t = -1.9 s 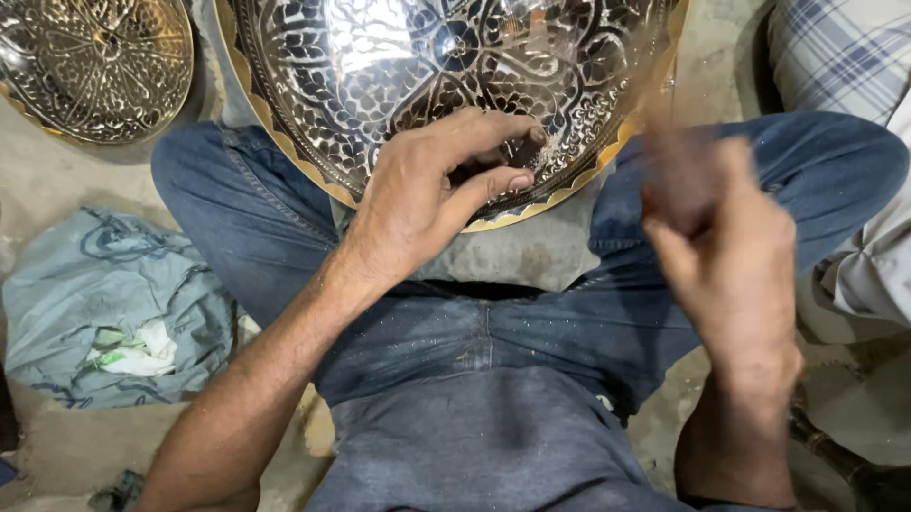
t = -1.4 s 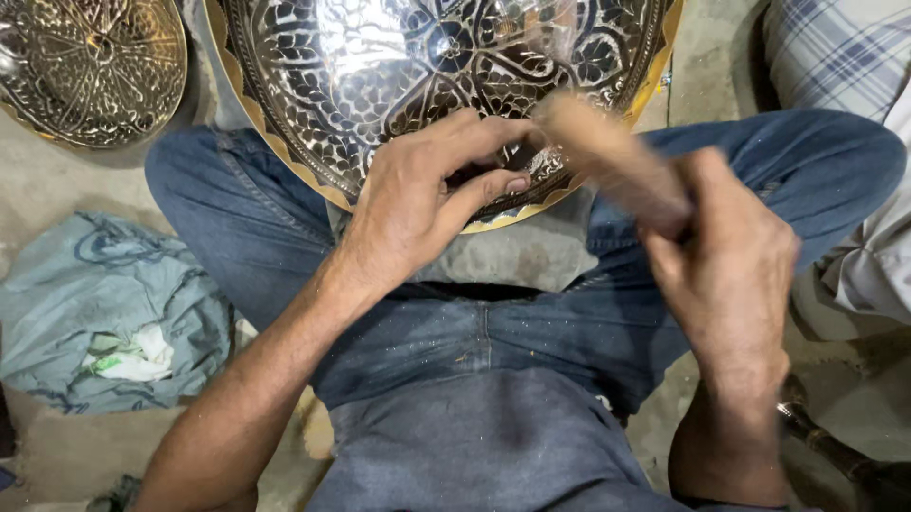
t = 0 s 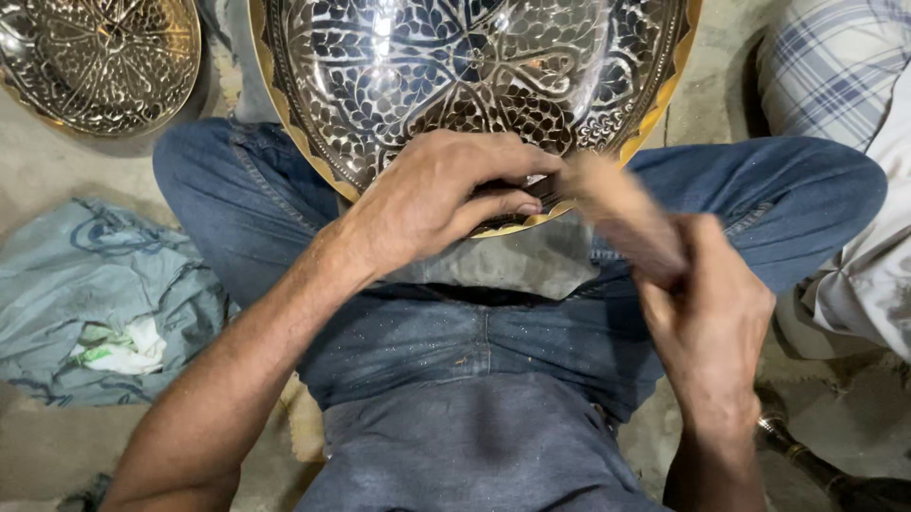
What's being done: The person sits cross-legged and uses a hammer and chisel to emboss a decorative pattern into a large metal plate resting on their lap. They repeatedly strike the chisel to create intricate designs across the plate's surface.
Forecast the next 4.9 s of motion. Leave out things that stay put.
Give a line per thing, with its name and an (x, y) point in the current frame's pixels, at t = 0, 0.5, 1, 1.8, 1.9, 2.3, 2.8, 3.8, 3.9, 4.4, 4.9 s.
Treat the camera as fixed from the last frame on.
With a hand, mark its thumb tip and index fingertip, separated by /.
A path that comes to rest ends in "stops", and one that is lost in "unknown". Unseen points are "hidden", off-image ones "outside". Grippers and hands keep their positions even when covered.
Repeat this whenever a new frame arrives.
wooden mallet stick: (631, 220) (702, 205) (621, 181) (608, 180) (684, 160) (671, 174) (655, 201) (688, 157) (600, 189) (694, 213) (708, 203)
small metal chisel: (547, 186) (550, 188) (513, 154) (514, 156) (517, 154) (520, 156) (521, 158) (521, 164) (517, 164) (526, 182) (532, 194)
left hand: (538, 212)/(560, 162) (538, 214)/(555, 168) (519, 195)/(526, 144) (521, 189)/(522, 133) (519, 189)/(523, 136) (521, 191)/(525, 137) (520, 190)/(527, 137) (517, 193)/(524, 141) (517, 191)/(524, 139) (521, 210)/(542, 163) (518, 220)/(536, 177)
right hand: (642, 258)/(674, 228) (643, 246)/(695, 216) (625, 242)/(650, 182) (632, 225)/(658, 194) (629, 199)/(678, 182) (635, 221)/(681, 190) (630, 235)/(671, 186) (634, 229)/(674, 195) (629, 245)/(654, 211) (629, 233)/(689, 213) (621, 258)/(657, 237)

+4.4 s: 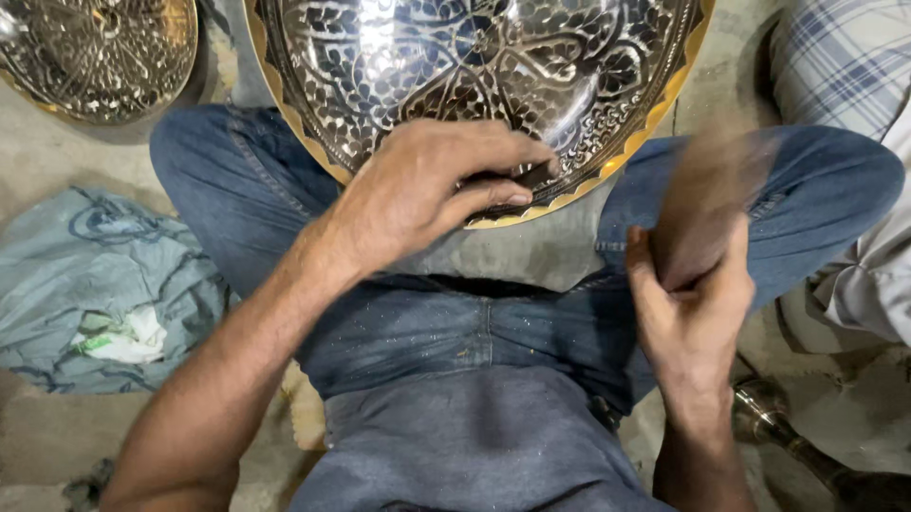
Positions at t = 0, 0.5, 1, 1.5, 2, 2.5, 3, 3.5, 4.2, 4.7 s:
wooden mallet stick: (706, 206) (720, 196) (625, 201) (654, 200) (606, 185) (687, 177) (592, 192) (641, 198) (724, 195) (701, 249)
small metal chisel: (534, 174) (540, 185) (517, 148) (514, 148) (514, 150) (518, 151) (517, 156) (524, 159) (520, 180) (530, 204)
left hand: (529, 202)/(551, 155) (525, 213)/(545, 169) (516, 185)/(525, 132) (517, 187)/(528, 135) (516, 185)/(527, 132) (518, 181)/(529, 126) (518, 188)/(530, 136) (516, 190)/(530, 136) (512, 210)/(533, 167) (509, 227)/(545, 202)
right hand: (639, 226)/(700, 207) (629, 252)/(666, 231) (605, 250)/(634, 206) (633, 234)/(666, 189) (628, 239)/(651, 197) (628, 216)/(680, 189) (619, 252)/(644, 219) (626, 244)/(666, 208) (639, 238)/(712, 195) (620, 277)/(660, 261)

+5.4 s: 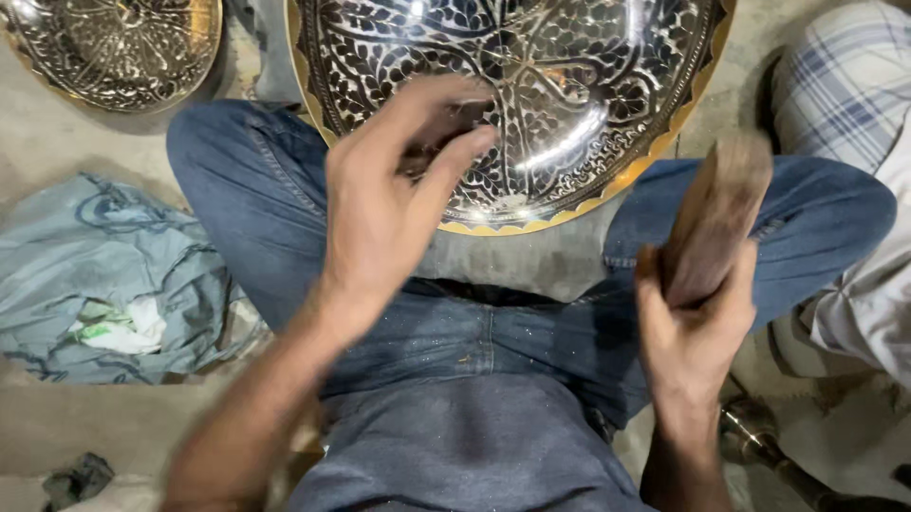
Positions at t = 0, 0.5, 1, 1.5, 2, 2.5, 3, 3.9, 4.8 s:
wooden mallet stick: (716, 220) (597, 148) (584, 90) (558, 89) (550, 95) (559, 120) (570, 83) (570, 91) (546, 95)
small metal chisel: (458, 119) (442, 157) (444, 155) (443, 150) (441, 155) (441, 167) (448, 146) (444, 147) (449, 153)
left hand: (491, 141)/(488, 99) (462, 170)/(434, 133) (471, 165)/(443, 140) (465, 164)/(437, 138) (465, 164)/(437, 132) (466, 165)/(442, 134) (464, 165)/(441, 133) (462, 164)/(437, 128) (468, 170)/(447, 151)
right hand: (641, 258)/(691, 246) (627, 147)/(661, 117) (649, 108)/(675, 52) (629, 114)/(662, 62) (641, 113)/(668, 78) (635, 134)/(659, 78) (627, 129)/(668, 84) (639, 123)/(678, 75) (621, 123)/(650, 72)

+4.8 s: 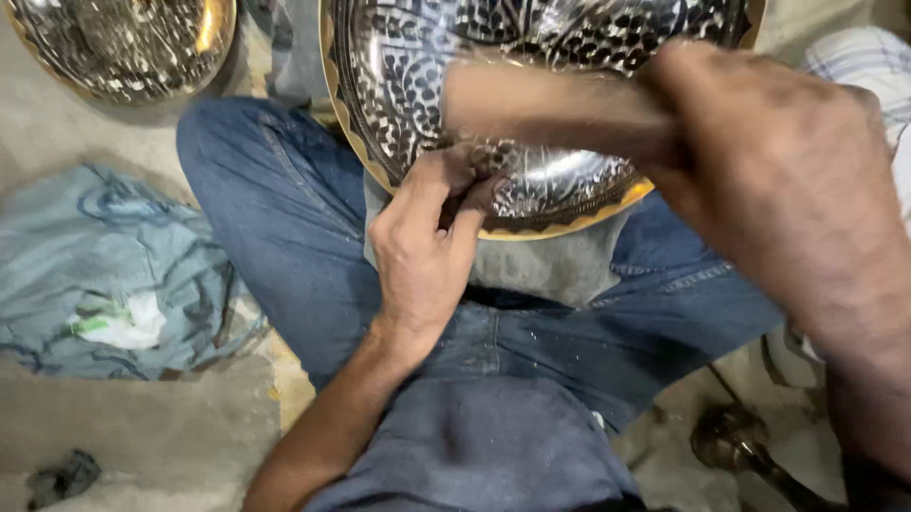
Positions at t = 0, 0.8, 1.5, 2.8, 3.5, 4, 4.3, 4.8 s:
wooden mallet stick: (576, 114) (617, 123) (603, 135) (610, 163) (628, 122) (615, 138) (598, 155) (583, 123)
small metal chisel: (477, 165) (491, 153) (490, 159) (493, 149) (499, 149) (486, 158) (467, 171) (467, 165)
left hand: (494, 182)/(476, 163) (504, 177)/(480, 135) (503, 176)/(482, 137) (499, 176)/(487, 129) (502, 173)/(494, 124) (495, 171)/(477, 131) stops
right hand: (648, 143)/(682, 98) (688, 152)/(714, 110) (675, 162)/(700, 111) (680, 211)/(704, 156) (658, 196)/(704, 137) (673, 167)/(708, 117) (664, 171)/(701, 131) (666, 140)/(694, 122)

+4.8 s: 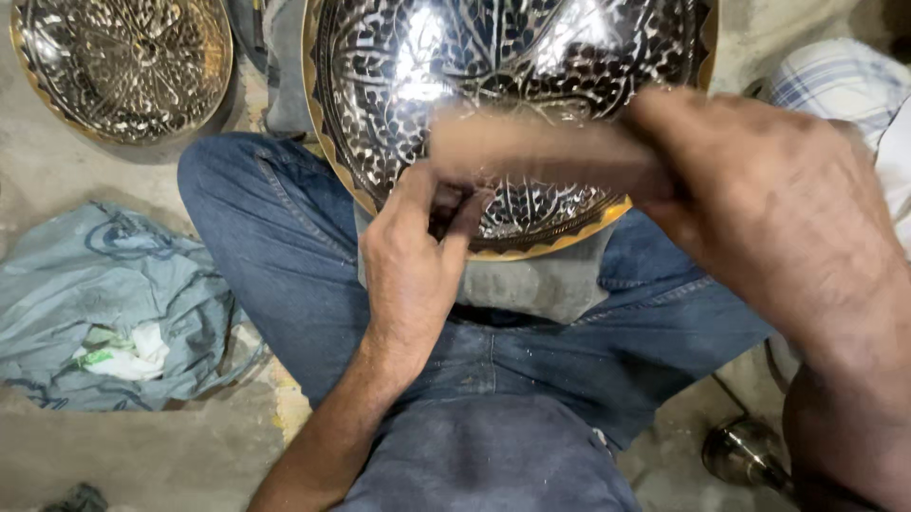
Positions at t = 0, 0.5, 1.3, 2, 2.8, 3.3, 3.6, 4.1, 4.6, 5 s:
wooden mallet stick: (562, 151) (571, 141) (648, 121) (596, 162) (593, 189) (626, 150) (590, 187) (600, 167) (581, 181) (575, 169)
small metal chisel: (453, 195) (463, 175) (478, 175) (479, 176) (478, 184) (484, 177) (483, 184) (469, 174) (454, 188) (461, 182)
left hand: (482, 195)/(457, 165) (478, 198)/(461, 162) (489, 199)/(473, 157) (487, 198)/(470, 152) (486, 200)/(474, 156) (487, 201)/(476, 155) (483, 201)/(475, 154) (480, 197)/(469, 153) (472, 203)/(460, 165) (478, 197)/(461, 161)
right hand: (642, 165)/(667, 147) (639, 188)/(672, 146) (663, 199)/(709, 152) (653, 208)/(678, 176) (665, 228)/(689, 196) (646, 237)/(691, 182) (651, 229)/(686, 197) (656, 212)/(688, 181) (654, 197)/(685, 176) (658, 210)/(685, 177)

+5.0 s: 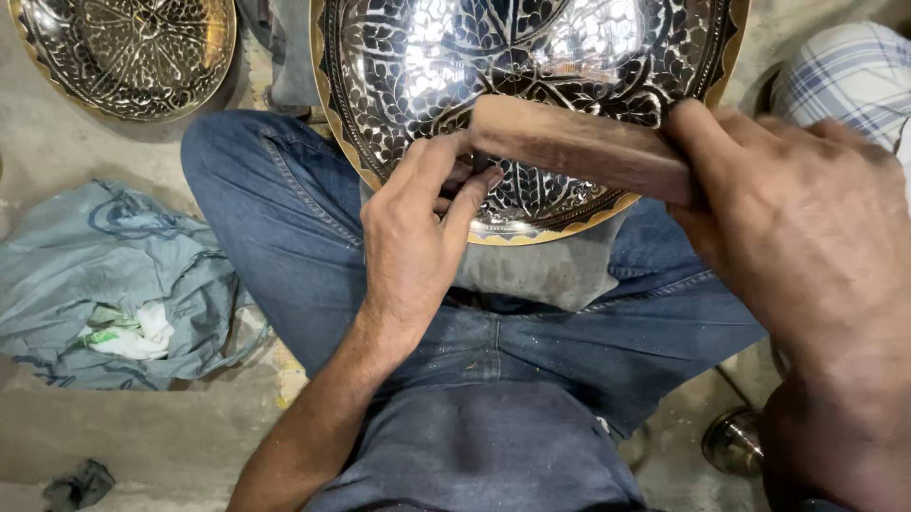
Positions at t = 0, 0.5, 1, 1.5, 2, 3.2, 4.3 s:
right hand: (678, 194)/(708, 158) (669, 187)/(710, 165) (647, 210)/(662, 139) (668, 162)/(714, 133) (667, 180)/(708, 156) (655, 172)/(698, 151) (650, 210)/(695, 167)

